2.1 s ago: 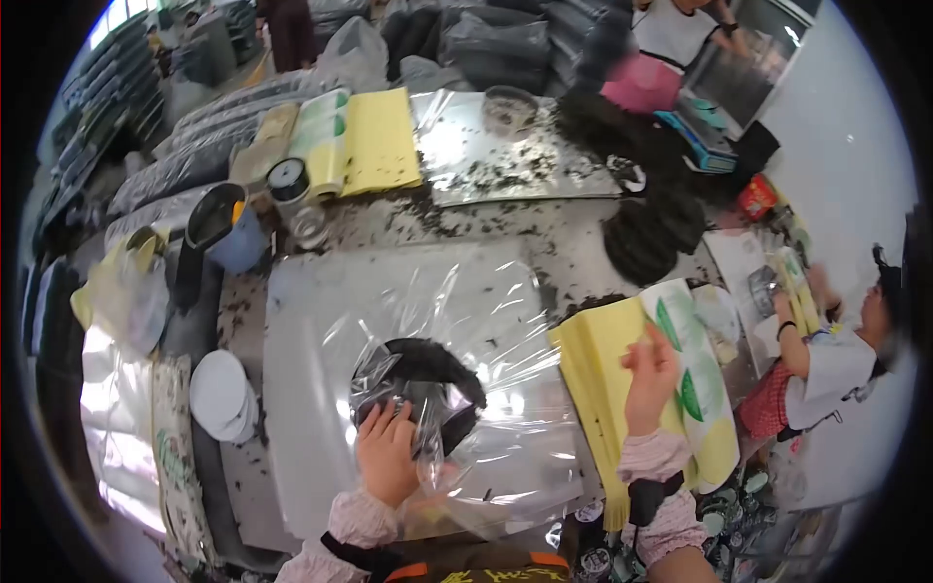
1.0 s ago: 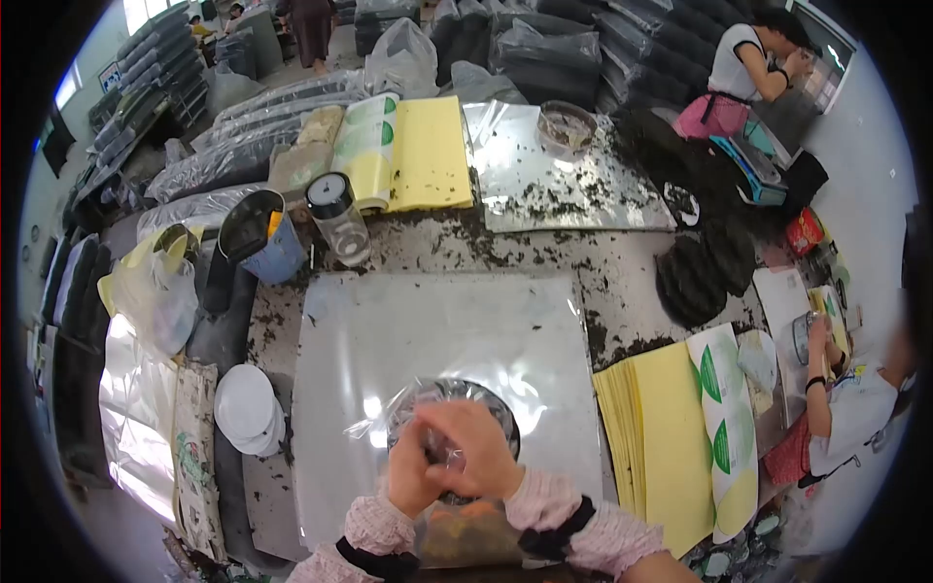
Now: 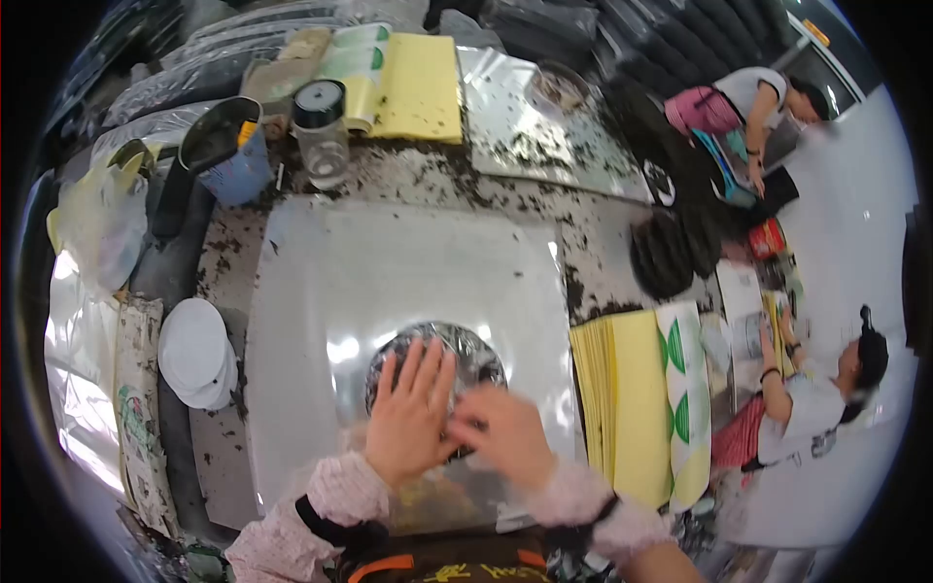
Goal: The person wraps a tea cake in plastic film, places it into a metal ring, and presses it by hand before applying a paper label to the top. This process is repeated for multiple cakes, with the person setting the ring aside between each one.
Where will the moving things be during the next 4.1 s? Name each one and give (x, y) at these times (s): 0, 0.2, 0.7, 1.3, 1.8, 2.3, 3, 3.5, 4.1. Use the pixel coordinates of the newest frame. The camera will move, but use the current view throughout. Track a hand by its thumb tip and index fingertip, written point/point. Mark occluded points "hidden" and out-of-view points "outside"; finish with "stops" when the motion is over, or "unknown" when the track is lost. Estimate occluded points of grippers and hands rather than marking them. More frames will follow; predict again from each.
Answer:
dark tea cake in film: (436, 386) (438, 393) (450, 393) (457, 392) (458, 396) (456, 397) (456, 393) (446, 396) (456, 383)
clear plastic film sheet: (436, 382) (438, 386) (450, 393) (457, 392) (458, 396) (456, 397) (456, 393) (446, 396) (456, 383)
round green paper label: (691, 417) (691, 417) (691, 417) (691, 417) (691, 417) (691, 417) (720, 424) (446, 393) (449, 389)
left hand: (461, 426)/(452, 361) (459, 423)/(449, 358) (460, 420)/(457, 363) (460, 421)/(455, 362) (467, 426)/(463, 366) (463, 426)/(458, 366) (461, 423)/(458, 363) (470, 432)/(464, 381) (454, 422)/(456, 357)
right hand: (461, 433)/(459, 415) (458, 423)/(462, 413) (481, 369)/(482, 360) (689, 429)/(696, 418) (526, 545)/(530, 486) unknown

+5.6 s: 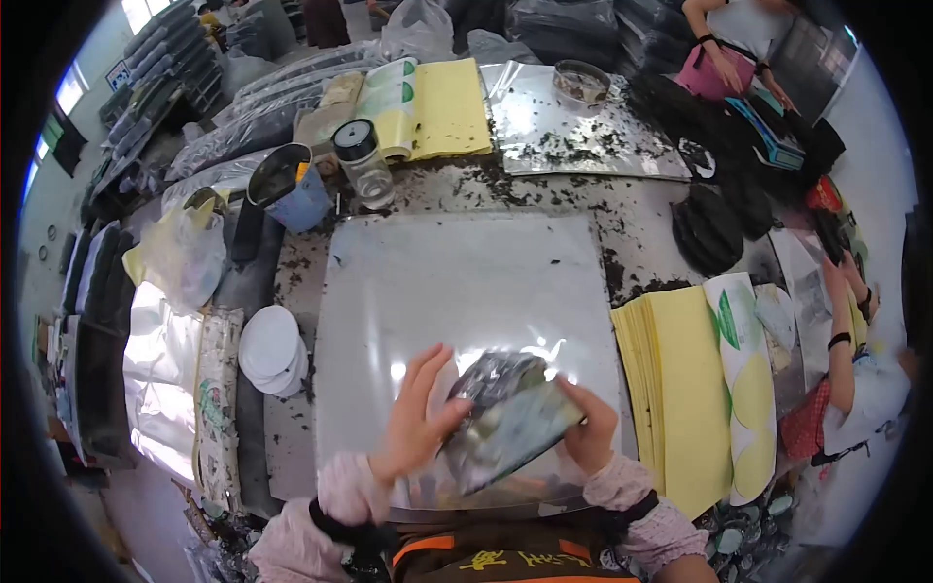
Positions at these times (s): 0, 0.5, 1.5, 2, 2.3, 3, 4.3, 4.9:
metal ring mold: (518, 434) (488, 419) (452, 449) (471, 369) (470, 354) stops
dark tea cake in film: (499, 388) (345, 405) hidden hidden hidden hidden hidden hidden
clear plastic film sheet: (499, 388) (345, 405) hidden hidden hidden hidden hidden hidden
clear plastic film sheet: hidden hidden (447, 376) (457, 363) (481, 360) (472, 352) stops
dark round tea cake: hidden hidden hidden hidden (715, 219) (707, 226) (536, 295) (470, 350)
dark round tea cake: hidden hidden hidden hidden hidden (693, 246) (645, 229) (645, 229)
white paper disc: (268, 343) (268, 343) (268, 343) (268, 343) (268, 343) (273, 339) (466, 346) hidden
left hand: (456, 391)/(449, 360) (323, 416)/(314, 381) (349, 490)/(345, 480) (348, 485)/(343, 481) (364, 473)/(364, 459) (282, 362)/(277, 354) (440, 399)/(437, 358) (454, 400)/(452, 303)
right hand: (562, 409)/(560, 382) (536, 393)/(531, 377) (495, 501)/(503, 483) (474, 450)/(467, 412) (532, 548)/(519, 533) (716, 236)/(733, 252) (595, 299)/(597, 279) (490, 381)/(480, 305)

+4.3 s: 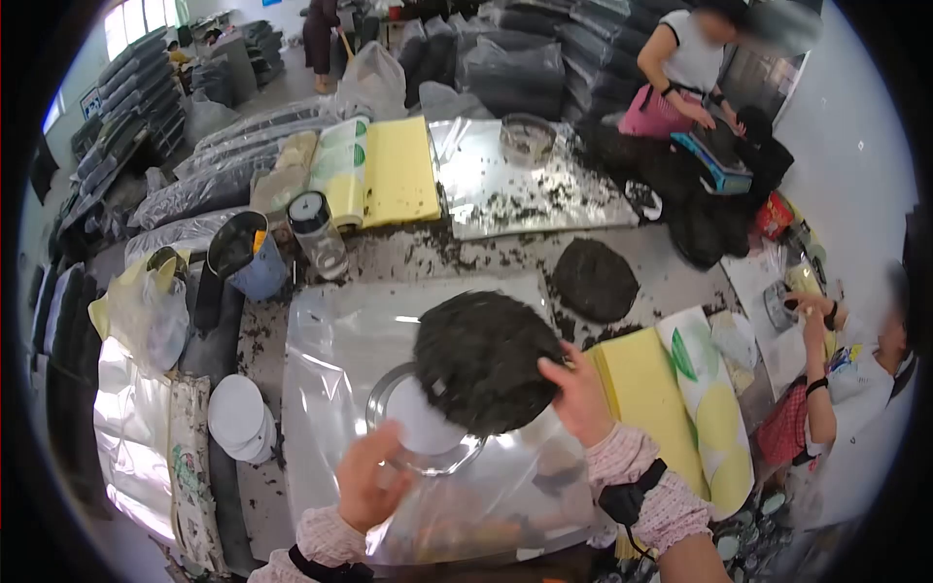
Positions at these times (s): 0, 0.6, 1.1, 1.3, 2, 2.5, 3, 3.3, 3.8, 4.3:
clear plastic film sheet: (430, 423) (430, 423) (430, 423) (430, 423) (430, 423) (430, 423) (430, 423) (430, 423) (435, 402) (443, 405)
dark round tea cake: (487, 361) (428, 417) (429, 416) (428, 414) (431, 411) hidden hidden hidden hidden hidden
dark round tea cake: (595, 280) (595, 280) (595, 280) (595, 280) (516, 277) (431, 419) (429, 415) (430, 417) stops
left hand: (404, 466)/(397, 430) (418, 464)/(407, 373) (417, 449)/(414, 383) (440, 444)/(449, 395) (378, 385)/(379, 359) (392, 412)/(396, 393) (440, 436)/(460, 388) (409, 517)/(418, 502) (464, 487)/(429, 436) (438, 452)/(422, 420)
right hand: (544, 361)/(546, 339) (451, 443)/(434, 373) (442, 435)/(433, 383) (446, 503)/(435, 460) (528, 348)/(520, 319) (402, 459)/(400, 398) (416, 457)/(412, 415) (403, 439)/(401, 394) (450, 454)/(446, 405) (501, 460)/(537, 396)

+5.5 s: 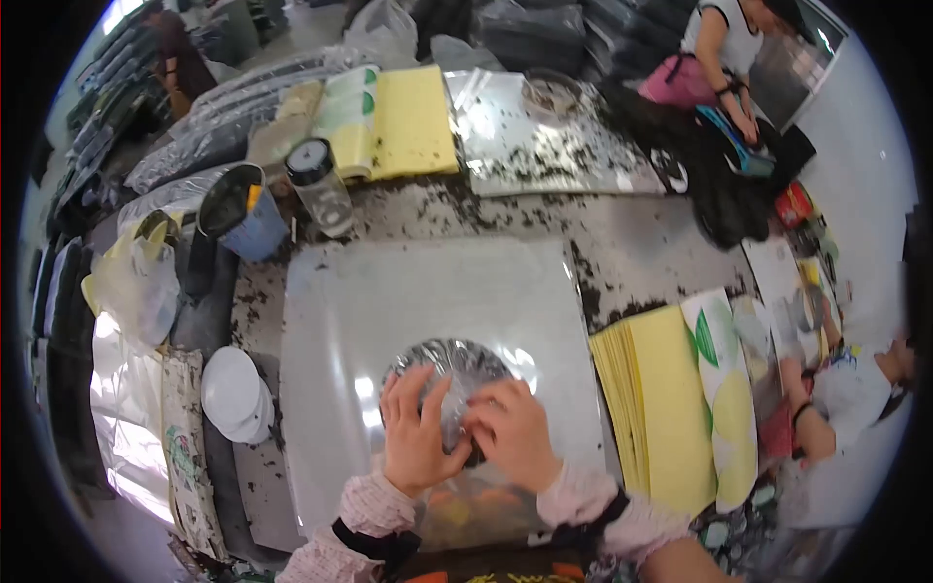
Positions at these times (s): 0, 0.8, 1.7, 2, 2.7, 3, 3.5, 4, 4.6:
metal ring mold: (448, 402) (448, 402) (448, 402) (448, 402) (448, 402) (502, 452) (471, 465) (446, 483) (447, 504)
round green paper label: (714, 332) (719, 328) (460, 414) (435, 406) (434, 420) (433, 417) outside hidden hidden
clear plastic film sheet: (448, 396) (460, 396) (447, 406) (438, 400) (442, 408) (437, 411) outside hidden hidden
dark round tea cake: (448, 401) (442, 400) (447, 401) (446, 399) (445, 404) (439, 407) outside hidden hidden
left hand: (464, 426)/(446, 376) (482, 436)/(454, 374) (485, 436)/(480, 388) (423, 431)/(412, 383) (386, 391)/(377, 366) (474, 448)/(486, 425) (410, 494)/(400, 470) (344, 536)/(338, 530) (339, 538)/(333, 531)
right hand: (469, 420)/(468, 412) (700, 350)/(706, 336) (463, 470)/(471, 391) (420, 437)/(403, 381) (424, 434)/(417, 378) (429, 440)/(419, 387) (428, 495)/(413, 479) (493, 533)/(488, 492) (492, 555)/(505, 536)

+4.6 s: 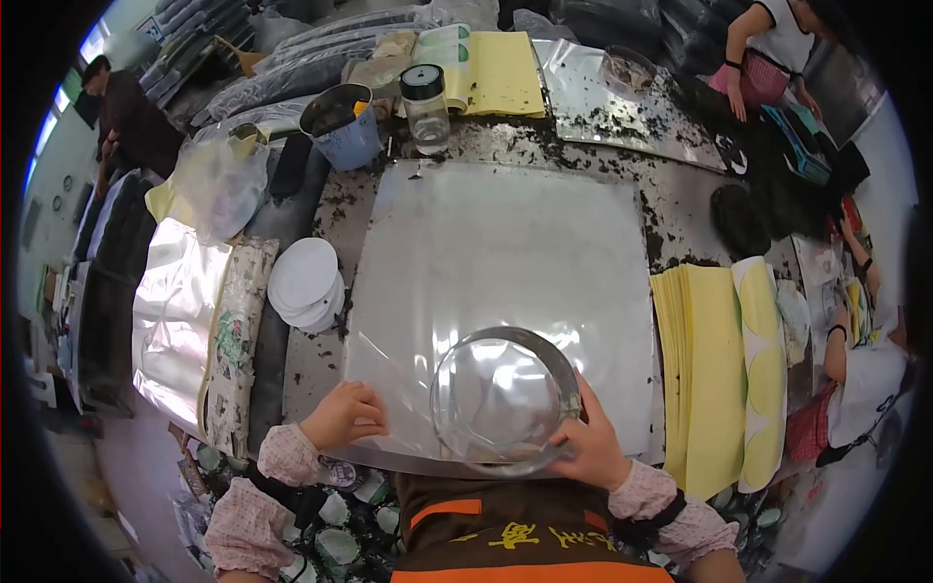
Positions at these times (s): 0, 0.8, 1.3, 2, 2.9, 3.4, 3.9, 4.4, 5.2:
metal ring mold: (506, 401) (522, 299) stops
clear plastic film sheet: (496, 328) (506, 311) stops
dark round tea cake: (741, 217) (741, 217) (743, 215) (697, 205) (546, 261) (518, 303) (510, 305) (516, 304) hidden
dark round tea cake: hidden hidden (738, 223) (696, 218) (689, 210) (689, 210) (689, 210) (689, 210) (516, 301)
left hand: (380, 436)/(376, 427) (366, 378)/(366, 371) (316, 298)/(308, 297) (315, 296)/(311, 294) (507, 341)/(506, 309) (502, 355)/(498, 248) (500, 350)/(500, 254) (514, 330)/(538, 273) (476, 290)/(473, 257)
right hand: (540, 464)/(556, 442) (568, 502)/(555, 485) (731, 245)/(763, 222) (685, 231)/(697, 188) (551, 321)/(539, 275) (526, 345)/(532, 251) (526, 320)/(525, 257) (629, 303)/(629, 277) (488, 345)/(484, 264)

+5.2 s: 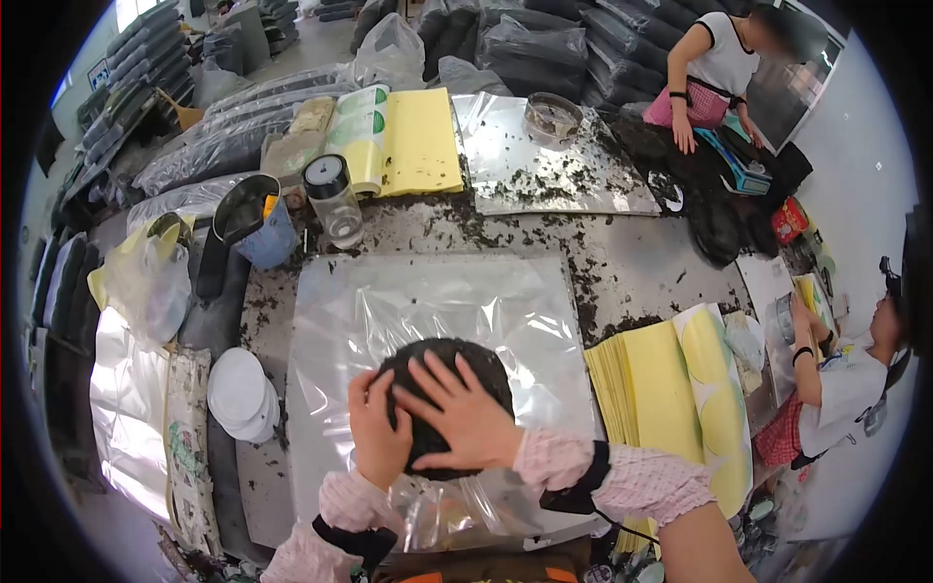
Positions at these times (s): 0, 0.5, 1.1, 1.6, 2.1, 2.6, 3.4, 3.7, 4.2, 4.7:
clear plastic film sheet: (442, 405) (442, 405) (442, 405) (442, 405) (436, 395) (445, 390) (432, 418) (420, 416) (411, 405) (411, 404)
left hand: (399, 407)/(391, 377) (456, 438)/(472, 389) outside (491, 493)/(443, 429) (444, 451)/(419, 419) (462, 429)/(440, 394) (474, 447)/(457, 393) stops
right hand: (417, 464)/(401, 387) (425, 459)/(417, 408) (413, 454)/(405, 393) (548, 420)/(586, 380) (464, 415)/(485, 365) (487, 342)/(482, 319) (471, 426)/(472, 418) (698, 371)/(717, 372) (696, 485)/(711, 471) (755, 495)/(759, 486)

